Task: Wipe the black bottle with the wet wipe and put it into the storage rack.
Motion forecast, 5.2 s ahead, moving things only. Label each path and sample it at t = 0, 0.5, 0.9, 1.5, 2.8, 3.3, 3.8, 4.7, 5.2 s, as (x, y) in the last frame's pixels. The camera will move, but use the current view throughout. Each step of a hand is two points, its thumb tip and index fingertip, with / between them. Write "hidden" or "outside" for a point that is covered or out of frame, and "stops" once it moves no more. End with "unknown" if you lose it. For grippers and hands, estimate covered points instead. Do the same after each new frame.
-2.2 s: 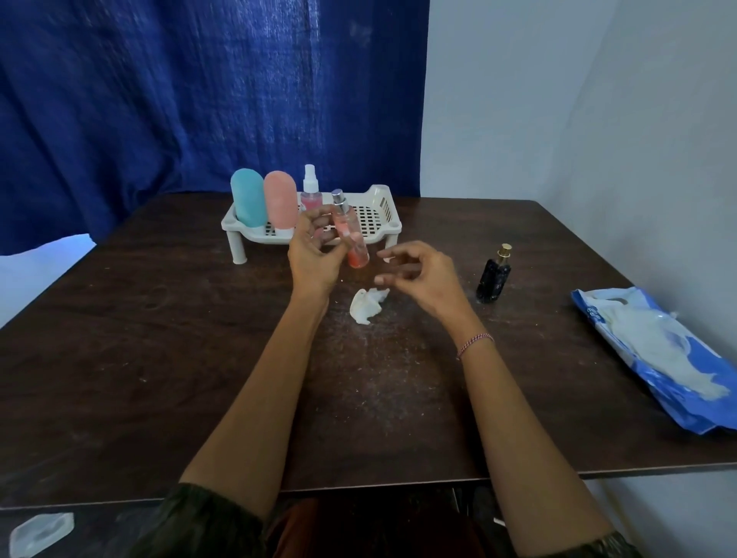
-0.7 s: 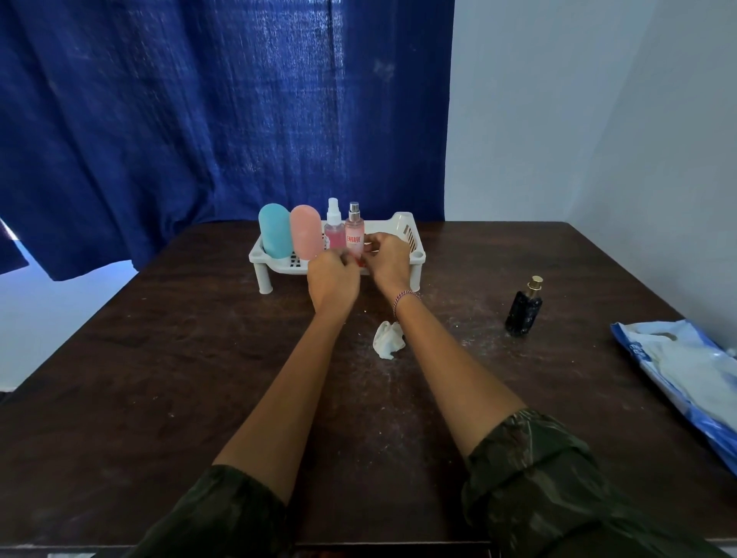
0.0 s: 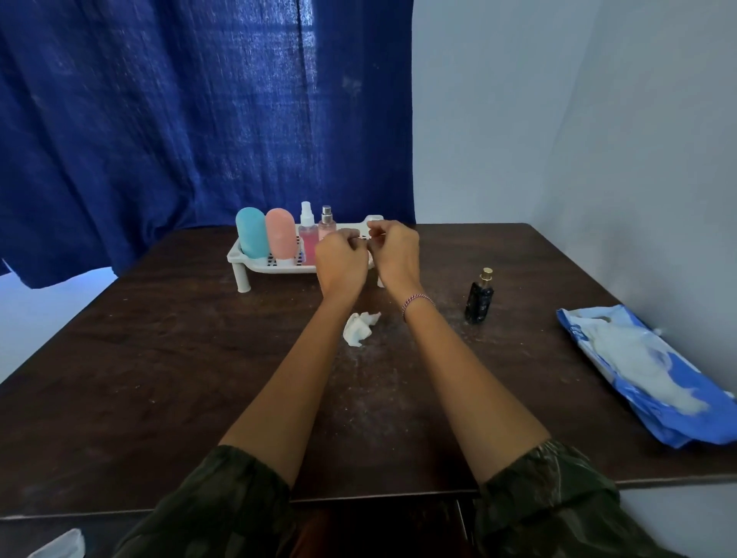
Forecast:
black bottle with gold top: (479, 299) (479, 299) (474, 300) (375, 279) (354, 300) (351, 297) (353, 302) (350, 297) (346, 297)
white wet wipe: (359, 328) (359, 328) (359, 328) (359, 328) (358, 281) (361, 309) (359, 302) (365, 322) (360, 330)
left hand: (353, 236)/(353, 228) (460, 277)/(464, 265) (470, 293)/(472, 283) (377, 276)/(370, 259) (353, 270)/(353, 263) (347, 270)/(348, 263) (351, 272)/(348, 264) (343, 271)/(339, 267) (338, 271)/(334, 268)
right hand: (375, 238)/(374, 223) (479, 257)/(475, 256) (479, 272)/(470, 267) (386, 291)/(383, 285) (365, 293)/(356, 282) (365, 299)/(361, 290) (367, 293)/(363, 283) (367, 311)/(360, 305) (362, 320)/(356, 314)

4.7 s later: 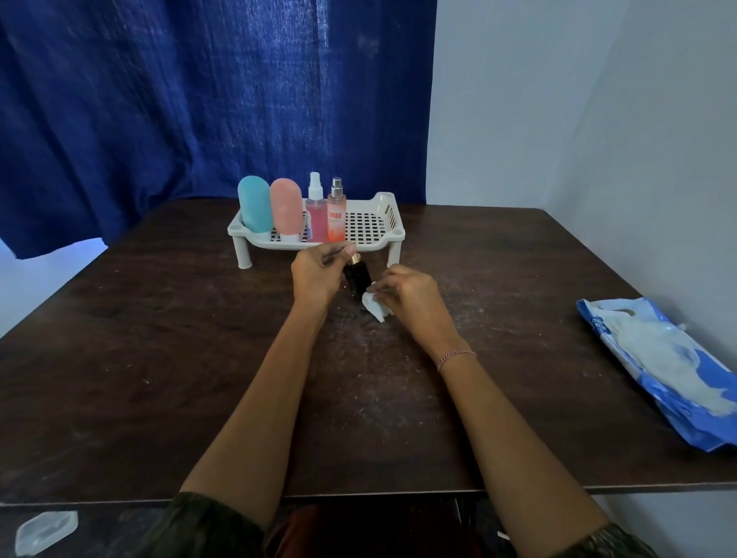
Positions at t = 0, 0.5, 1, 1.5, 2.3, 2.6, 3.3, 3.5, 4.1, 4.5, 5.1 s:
black bottle with gold top: (358, 277) (354, 278) (371, 295) (363, 301) (356, 289) (358, 287) (360, 286) (359, 285) (364, 281) (358, 273) (373, 277)
white wet wipe: (374, 305) (368, 313) (369, 281) (360, 289) (363, 283) (369, 291) (369, 294) (381, 298) (382, 295) (369, 289) (387, 265)
left hand: (352, 249)/(347, 245) (348, 249)/(342, 246) (366, 255)/(365, 248) (359, 255)/(367, 247) (358, 260)/(358, 242) (354, 261)/(358, 245) (354, 259)/(358, 244) (350, 260)/(353, 245) (361, 269)/(351, 260) (354, 266)/(360, 262) (370, 263)/(387, 259)
right hand: (377, 293)/(370, 286) (371, 303)/(365, 296) (376, 276)/(366, 264) (367, 280)/(357, 267) (369, 277)/(364, 265) (373, 286)/(369, 276) (378, 299)/(368, 292) (371, 308)/(371, 292) (378, 306)/(374, 288) (383, 293)/(368, 282) (396, 275)/(385, 260)

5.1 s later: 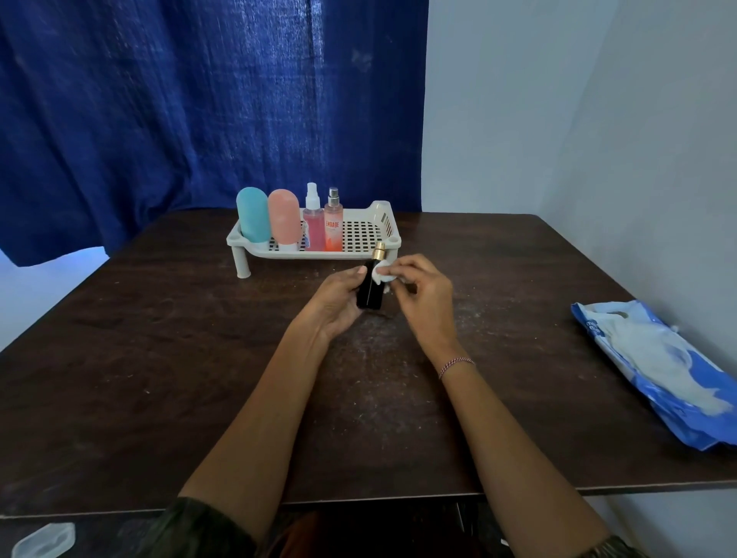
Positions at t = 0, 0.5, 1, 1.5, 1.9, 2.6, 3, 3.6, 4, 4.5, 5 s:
black bottle with gold top: (371, 284) (369, 285) (369, 282) (378, 287) (378, 282) (369, 270) (375, 277) (361, 268) (353, 262) (350, 261) (357, 265)
white wet wipe: (383, 273) (383, 272) (396, 269) (401, 271) (399, 268) (380, 267) (386, 262) (365, 275) (366, 281) (367, 274) (373, 272)
left hand: (367, 271)/(384, 266) (368, 269)/(384, 263) (368, 268)/(382, 262) (382, 277)/(383, 271) (377, 273)/(378, 254) (363, 263)/(366, 249) (368, 268)/(379, 255) (359, 261)/(365, 258) (350, 264)/(361, 261) (350, 262)/(360, 259) (353, 260)/(367, 245)
right hand: (392, 282)/(382, 267) (395, 277)/(388, 261) (399, 273)/(396, 260) (399, 276)/(398, 262) (403, 275)/(395, 261) (387, 276)/(383, 260) (395, 272)/(388, 254) (375, 281)/(369, 266) (366, 285)/(365, 271) (365, 284)/(364, 270) (374, 279)/(372, 265)

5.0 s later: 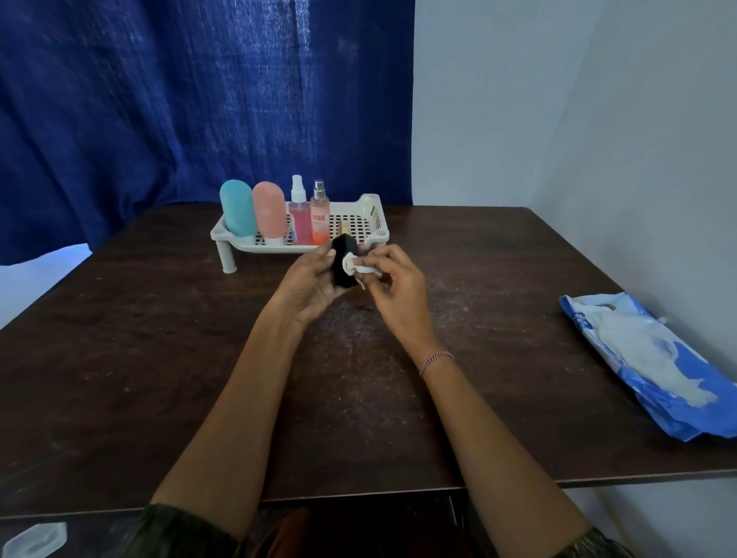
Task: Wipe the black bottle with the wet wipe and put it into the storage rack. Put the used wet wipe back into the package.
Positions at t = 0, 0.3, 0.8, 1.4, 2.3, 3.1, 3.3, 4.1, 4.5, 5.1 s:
black bottle with gold top: (343, 259) (369, 274) (368, 274) (362, 261) (364, 268) (349, 257) (349, 256) (347, 221) (341, 223) (338, 218)
white wet wipe: (358, 266) (385, 254) (387, 249) (398, 256) (395, 265) (379, 300) (384, 315) stops
left hand: (339, 253)/(353, 239) (368, 269)/(377, 253) (374, 285)/(366, 251) (357, 277)/(359, 246) (353, 279)/(368, 256) (360, 269)/(338, 242) (361, 264)/(335, 239) (333, 226)/(330, 211) (333, 234)/(327, 219) (333, 225)/(332, 220)
right hand: (360, 273)/(357, 259) (385, 258)/(385, 243) (380, 258)/(386, 239) (390, 257)/(405, 240) (378, 261)/(382, 252) (372, 280)/(374, 275) (375, 259)/(379, 248) (343, 213)/(348, 200) (339, 219)/(343, 207) (340, 224)/(342, 212)

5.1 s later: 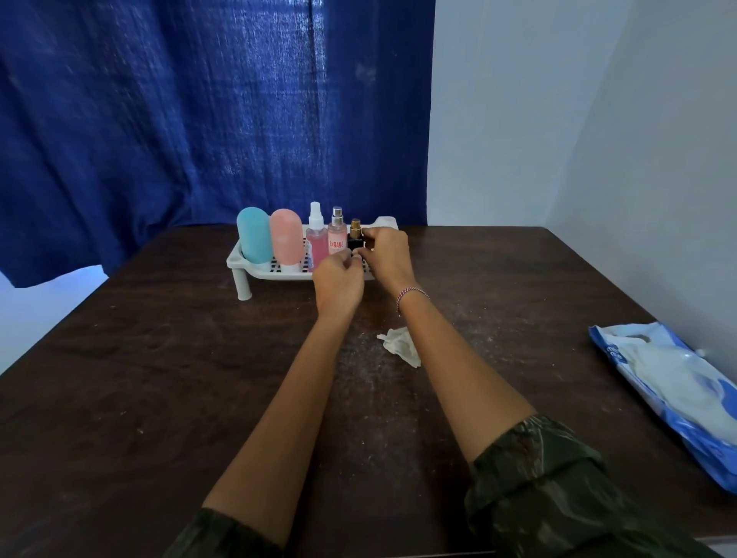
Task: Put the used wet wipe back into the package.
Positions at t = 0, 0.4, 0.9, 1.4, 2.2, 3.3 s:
white wet wipe: (402, 345) (402, 345) (402, 345) (475, 341) (564, 367) (590, 349)
left hand: (352, 253)/(350, 246) (368, 272)/(365, 264) (405, 341)/(403, 332) (495, 340)/(483, 345) (588, 385)/(562, 366) (599, 369)/(595, 365)
right hand: (358, 250)/(359, 238) (383, 262)/(387, 250) (418, 338)/(416, 331) (498, 335)/(481, 327) (600, 374)/(588, 383) (642, 355)/(632, 353)

